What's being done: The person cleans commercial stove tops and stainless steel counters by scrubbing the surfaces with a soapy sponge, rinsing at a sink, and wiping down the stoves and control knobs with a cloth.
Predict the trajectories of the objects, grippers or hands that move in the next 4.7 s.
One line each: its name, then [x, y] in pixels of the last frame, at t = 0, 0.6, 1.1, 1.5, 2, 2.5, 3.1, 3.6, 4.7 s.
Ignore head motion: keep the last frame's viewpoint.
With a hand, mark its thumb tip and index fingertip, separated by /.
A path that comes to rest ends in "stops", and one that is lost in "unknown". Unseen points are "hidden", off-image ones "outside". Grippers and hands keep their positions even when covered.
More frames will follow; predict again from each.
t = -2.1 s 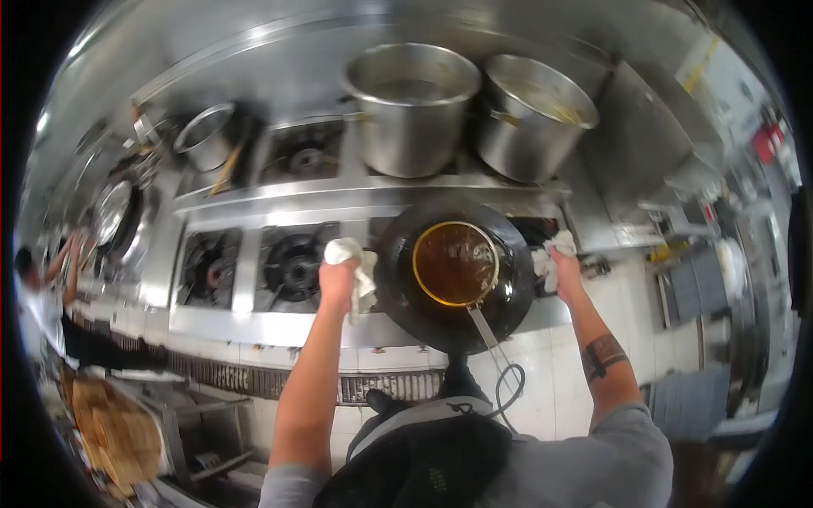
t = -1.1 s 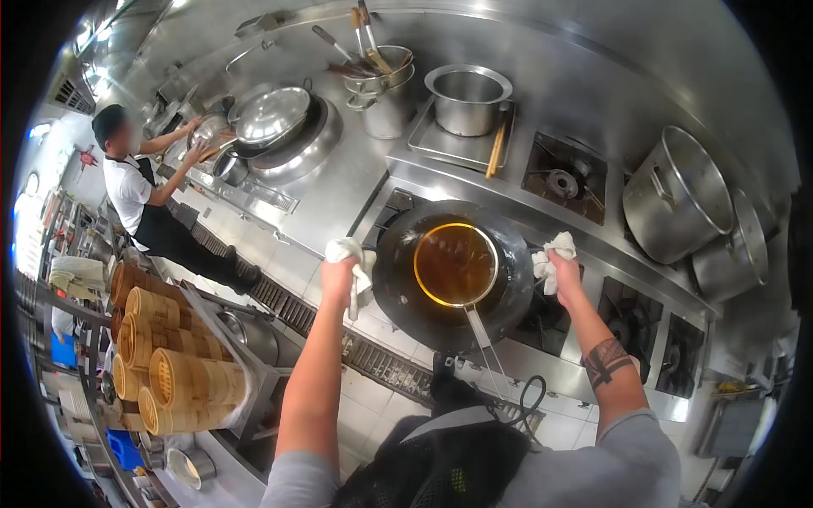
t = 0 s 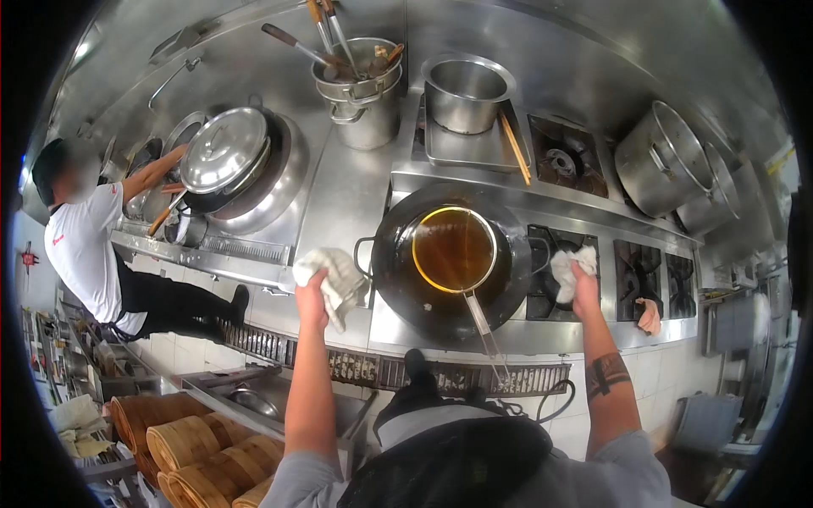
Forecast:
white folded towel: [333, 279] [429, 347] [672, 469] hidden hidden hidden hidden hidden hidden
white crumpled cloth: [572, 271] [591, 403] [564, 497] outside outside [647, 467] [653, 455] [658, 443] outside
pink rag: [648, 316] [648, 316] [648, 316] [648, 316] [648, 316] [650, 319] [648, 378] [638, 435] outside
left hand: [325, 271]/[322, 262] [409, 352]/[385, 337] [667, 478]/[680, 469] unknown
right hand: [574, 262]/[572, 258] [596, 399]/[592, 395] [564, 499]/[560, 496] outside outside [664, 465]/[661, 459] [683, 382]/[677, 380] [665, 427]/[647, 439] [668, 404]/[665, 407]

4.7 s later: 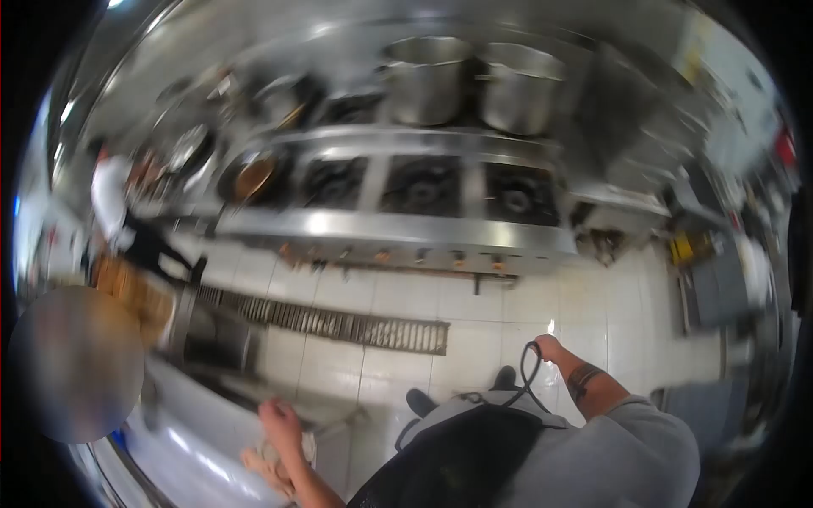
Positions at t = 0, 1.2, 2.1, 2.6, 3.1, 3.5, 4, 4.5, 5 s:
blue soapy sponge: hidden hidden hidden hidden hidden [707, 155] [707, 191] [696, 204] [604, 227]
left hand: [287, 406]/[279, 401] [598, 275]/[593, 274] [652, 267]/[650, 270] [687, 252]/[685, 256] [712, 273]/[709, 278] [710, 269]/[706, 273] [704, 318]/[701, 321] [692, 322]/[686, 326] [692, 382]/[691, 382]
right hand: [528, 342]/[531, 350] [655, 385]/[654, 387] [725, 225]/[723, 226] [707, 164]/[705, 160] [697, 157]/[694, 155] [712, 157]/[709, 149] [709, 183]/[704, 183] [697, 199]/[691, 199] [608, 230]/[601, 222]

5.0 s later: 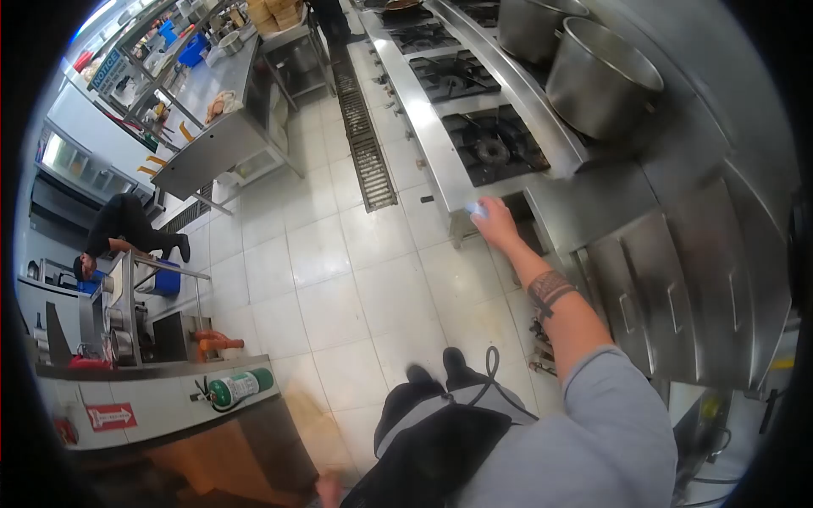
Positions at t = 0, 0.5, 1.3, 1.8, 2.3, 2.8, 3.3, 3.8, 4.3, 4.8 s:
blue soapy sponge: [476, 210] [444, 179] [446, 150] [457, 152] [453, 138] [455, 153] [458, 152] [459, 149] [460, 162] [451, 174]
left hand: [335, 472]/[338, 474] [274, 360]/[273, 360] [292, 149]/[292, 153] [384, 86]/[386, 96] unknown
right hand: [476, 218]/[481, 204] [448, 183]/[447, 175] [441, 157]/[449, 151] [452, 152]/[458, 150] [446, 141]/[449, 138] [444, 153]/[454, 149] [446, 150]/[456, 148] [451, 149]/[458, 147] [454, 162]/[459, 162] [441, 175]/[445, 170]

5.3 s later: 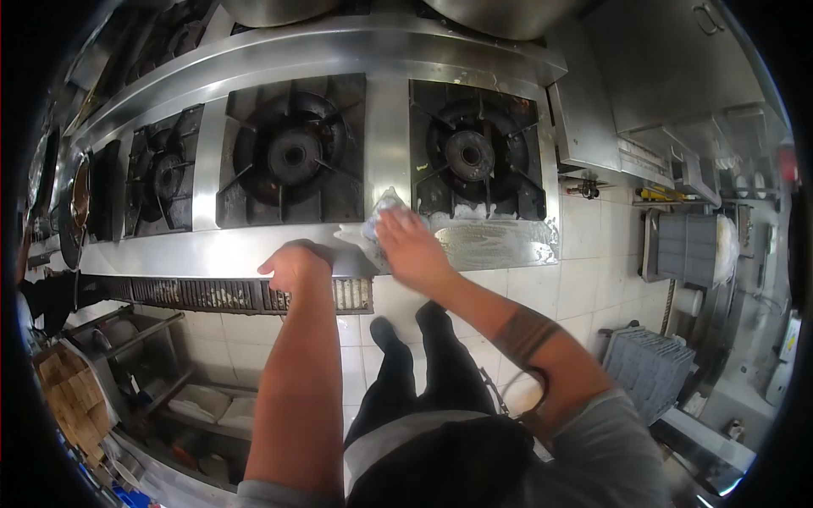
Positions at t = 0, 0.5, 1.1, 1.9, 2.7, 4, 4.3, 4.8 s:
blue soapy sponge: [384, 222] [404, 70] [508, 84] [430, 67] [500, 50] [529, 81] [484, 58] [431, 50]
right hand: [393, 248]/[387, 229] [423, 77]/[417, 73] [502, 94]/[493, 85] [450, 75]/[439, 65] [483, 72]/[474, 49] [534, 84]/[537, 82] [484, 63]/[481, 57] [445, 60]/[442, 51]

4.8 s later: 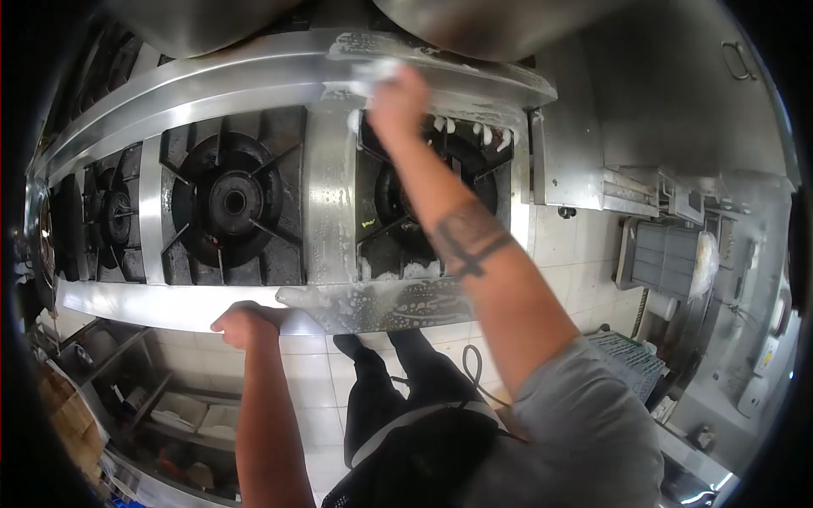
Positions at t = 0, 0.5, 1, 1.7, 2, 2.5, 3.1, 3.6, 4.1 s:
blue soapy sponge: [385, 72] [414, 78] [538, 102] [515, 132] [516, 142] [518, 122] [528, 152] [536, 131] [524, 214]
right hand: [402, 86]/[399, 73] [427, 84]/[432, 77] [538, 113]/[542, 106] [521, 148]/[518, 143] [520, 155]/[517, 151] [525, 145]/[518, 138] [527, 168]/[518, 159] [526, 164]/[519, 152] [524, 238]/[521, 220]

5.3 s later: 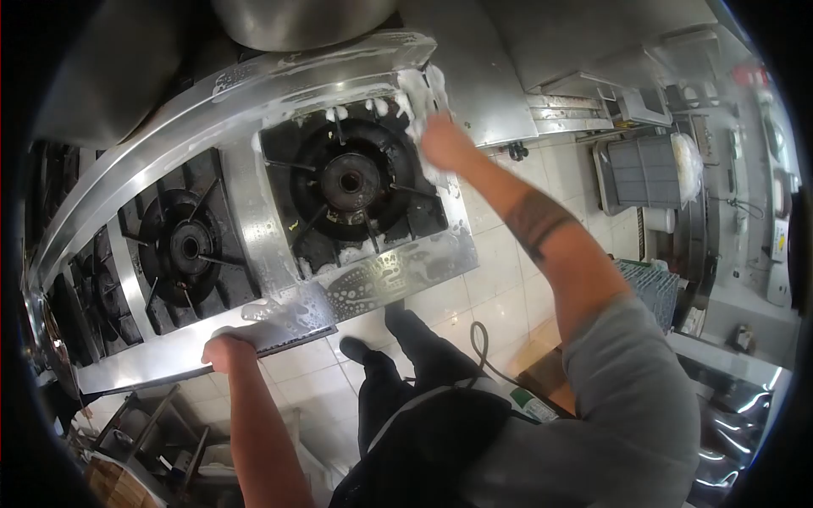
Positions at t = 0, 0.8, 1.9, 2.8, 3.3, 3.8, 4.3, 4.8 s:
blue soapy sponge: [426, 131] [462, 205] [422, 265] [528, 113] outside [461, 13] [433, 15] outside
left hand: [212, 352]/[220, 349] [243, 355]/[232, 352] [212, 357]/[209, 343] [209, 349]/[220, 350] [199, 348]/[210, 339] stops
right hand: [432, 150]/[434, 148] [460, 231]/[461, 219] [418, 289]/[416, 270] [526, 128]/[524, 112] outside [468, 38]/[454, 23] [443, 32]/[429, 21] outside

